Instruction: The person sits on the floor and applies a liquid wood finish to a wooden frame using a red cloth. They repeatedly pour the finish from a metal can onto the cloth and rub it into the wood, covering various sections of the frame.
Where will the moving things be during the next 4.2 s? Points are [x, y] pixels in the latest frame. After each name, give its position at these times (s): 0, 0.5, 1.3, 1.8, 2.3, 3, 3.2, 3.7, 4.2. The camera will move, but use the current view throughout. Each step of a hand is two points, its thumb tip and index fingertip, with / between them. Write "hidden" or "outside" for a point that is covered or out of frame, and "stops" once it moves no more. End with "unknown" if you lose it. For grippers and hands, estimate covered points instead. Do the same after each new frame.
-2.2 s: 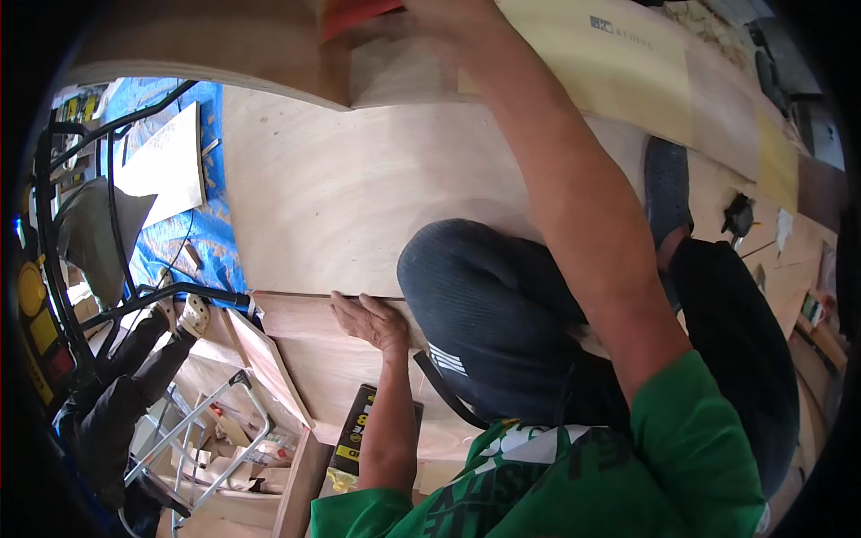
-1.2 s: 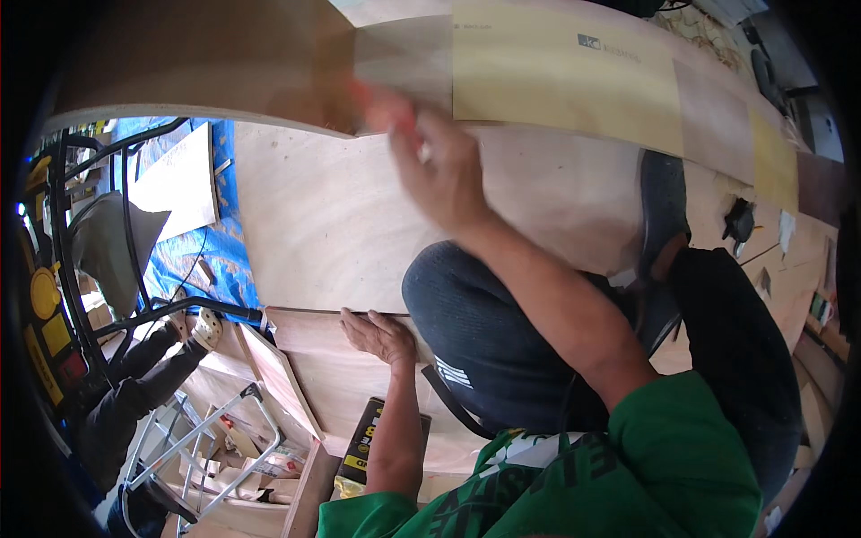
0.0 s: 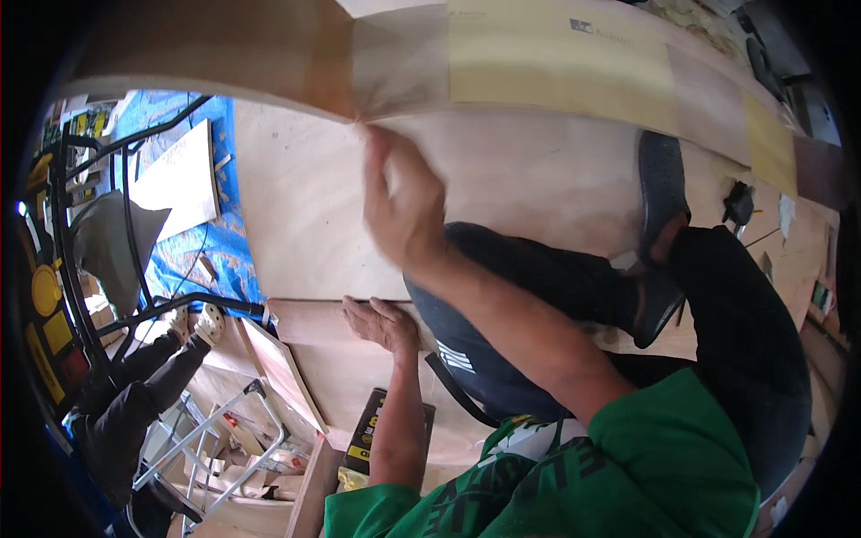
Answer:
red plastic spreader: [368, 32] [382, 32] [508, 151] [424, 199] [477, 206] [499, 194] [500, 185] [494, 191] [495, 205]
black and gold metal can: [373, 438] [373, 438] [373, 438] [364, 434] [318, 380] [377, 269] [389, 286] [377, 275] [412, 303]
left hand: [374, 295]/[345, 297] [380, 294]/[351, 291] [466, 412]/[442, 427] [383, 423]/[374, 442] [351, 415]/[279, 424] [340, 331]/[406, 166] [351, 327]/[477, 171] [341, 312]/[506, 121] [359, 341]/[544, 152]
right hand: [373, 154]/[364, 126] [385, 50]/[383, 49] [528, 143]/[509, 130] [441, 192]/[420, 177] [490, 197]/[470, 194] [519, 175]/[494, 172] [524, 172]/[495, 165] [514, 180]/[491, 176] [516, 190]/[490, 188]

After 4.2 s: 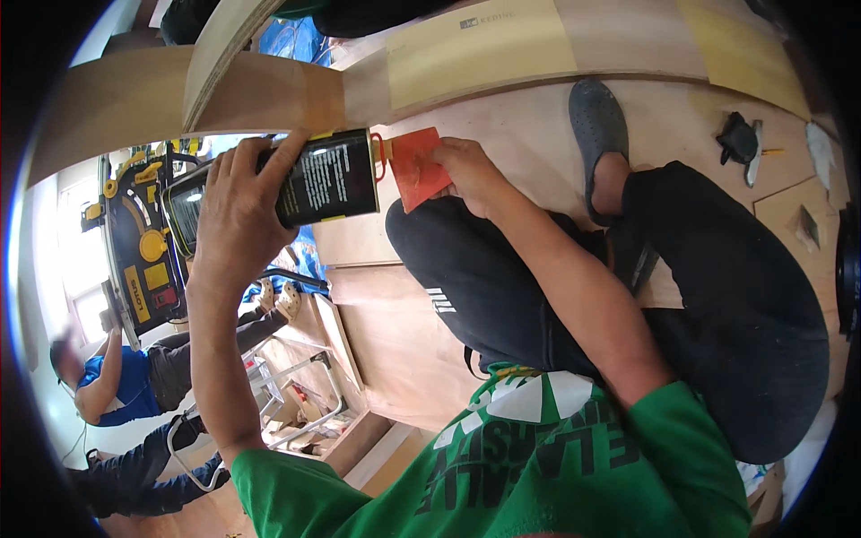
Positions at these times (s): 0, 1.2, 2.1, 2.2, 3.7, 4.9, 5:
red plastic spreader: [418, 167] [413, 172] [412, 175] [412, 175] [424, 165] [430, 138] [419, 138]
black and gold metal can: [282, 186] [280, 190] [281, 189] [282, 189] [297, 176] [331, 184] [329, 186]
left hand: [282, 211]/[305, 129] [276, 228]/[296, 138] [276, 227]/[297, 137] [276, 226]/[297, 137] [292, 211]/[304, 128] [332, 233]/[283, 186] [337, 239]/[280, 202]
right hand: [428, 154]/[416, 157] [422, 159]/[409, 163] [421, 162]/[408, 165] [421, 162]/[408, 165] [437, 152]/[423, 155] [437, 112]/[426, 115] [425, 117]/[416, 121]

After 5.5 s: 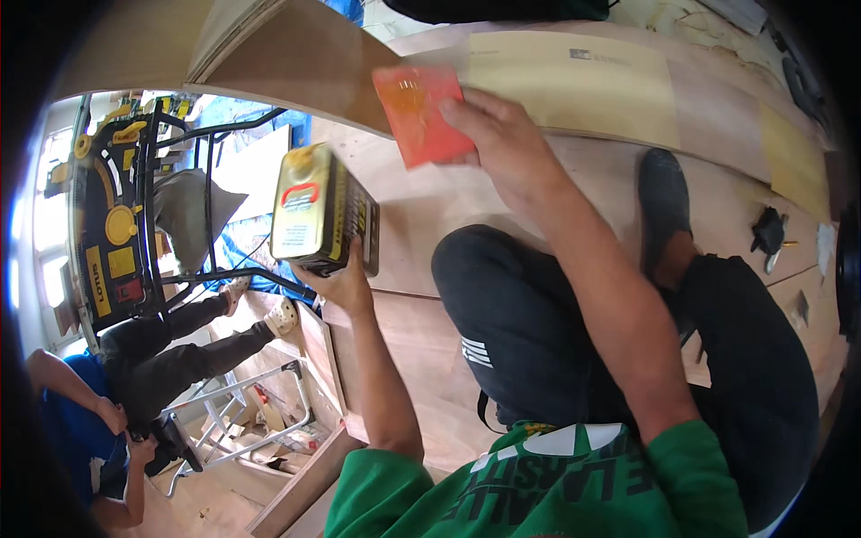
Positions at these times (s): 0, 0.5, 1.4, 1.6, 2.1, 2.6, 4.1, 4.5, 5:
red plastic spreader: [424, 116] [271, 53] [363, 31] [344, 38] [335, 36] [327, 35] outside [306, 36] [305, 51]
black and gold metal can: [323, 213] [316, 235] stops
left hand: [356, 239]/[295, 250] [382, 252]/[335, 271] [452, 234]/[439, 234] [453, 231]/[441, 234] [450, 233]/[440, 235] [449, 240]/[438, 237] [410, 323]/[386, 327] stops
right hand: [438, 105]/[422, 100] [257, 115]/[266, 64] [370, 52]/[368, 40] [338, 26]/[326, 11] [321, 10]/outside [342, 29]/[327, 14] [321, 4]/outside [315, 16]/[293, 9] [315, 73]/[295, 54]

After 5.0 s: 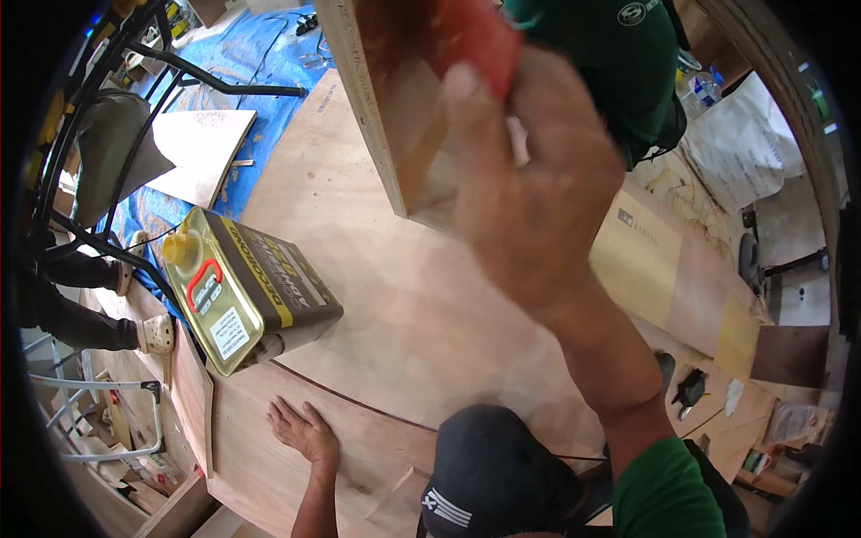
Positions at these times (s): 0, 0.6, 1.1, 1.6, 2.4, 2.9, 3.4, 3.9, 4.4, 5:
red plastic spreader: [474, 43] [494, 17] [522, 36] [507, 26] [488, 15] [456, 57] [487, 35] [398, 134] [500, 74] [477, 53]
right hand: [452, 86]/[452, 32] outside [529, 50]/[523, 10] outside [522, 21]/outside [462, 82]/[463, 53] [486, 45]/[485, 41] [418, 192]/[410, 149] [500, 97]/[496, 76] [483, 68]/[480, 61]

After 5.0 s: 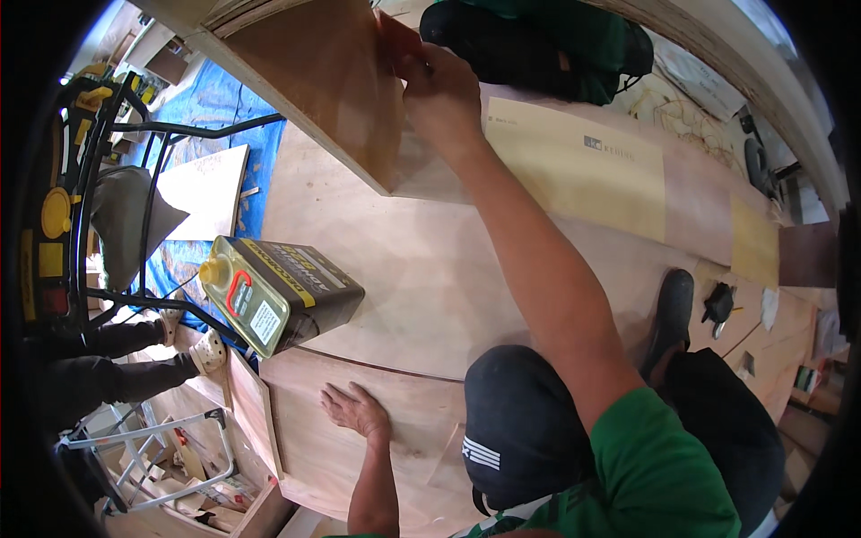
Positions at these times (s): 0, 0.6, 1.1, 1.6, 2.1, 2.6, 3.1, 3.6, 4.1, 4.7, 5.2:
red plastic spreader: [398, 44] [335, 199] [349, 181] [337, 122] [410, 67] [418, 71] [396, 75] [409, 80] [366, 169] [397, 83] [428, 156]
right hand: [406, 56]/[405, 50] [373, 219]/[360, 193] [380, 201]/[373, 168] [351, 155]/[351, 146] [428, 108]/[419, 89] [424, 98]/[417, 79] [398, 89]/[398, 78] [418, 94]/[413, 81] [372, 195]/[372, 169] [412, 109]/[407, 94] [427, 185]/[423, 160]

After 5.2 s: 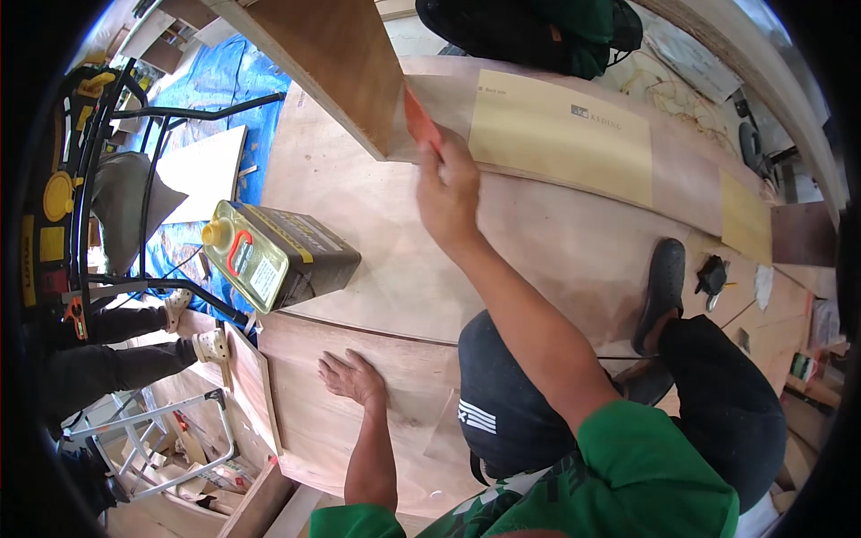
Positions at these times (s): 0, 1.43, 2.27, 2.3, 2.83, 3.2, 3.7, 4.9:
red plastic spreader: [421, 121] [424, 152] [613, 249] [613, 246] [613, 242] [608, 239] [609, 240] [626, 242]
black and gold metal can: [280, 256] [280, 256] [280, 256] [280, 256] [280, 256] [280, 256] [280, 256] [261, 254]
yellow veneer sheet: hidden hidden outside outside hidden outside outside [626, 5]
left hand: [351, 351]/[324, 355] [368, 339]/[336, 345] [357, 315]/[348, 307] [346, 293]/[330, 281] unknown
right hand: [420, 148]/[417, 125] [437, 155]/[426, 146] [639, 257]/[625, 238] [637, 255]/[624, 237] [628, 252]/[619, 236] [622, 248]/[615, 234] [625, 247]/[616, 233] [644, 251]/[632, 236]

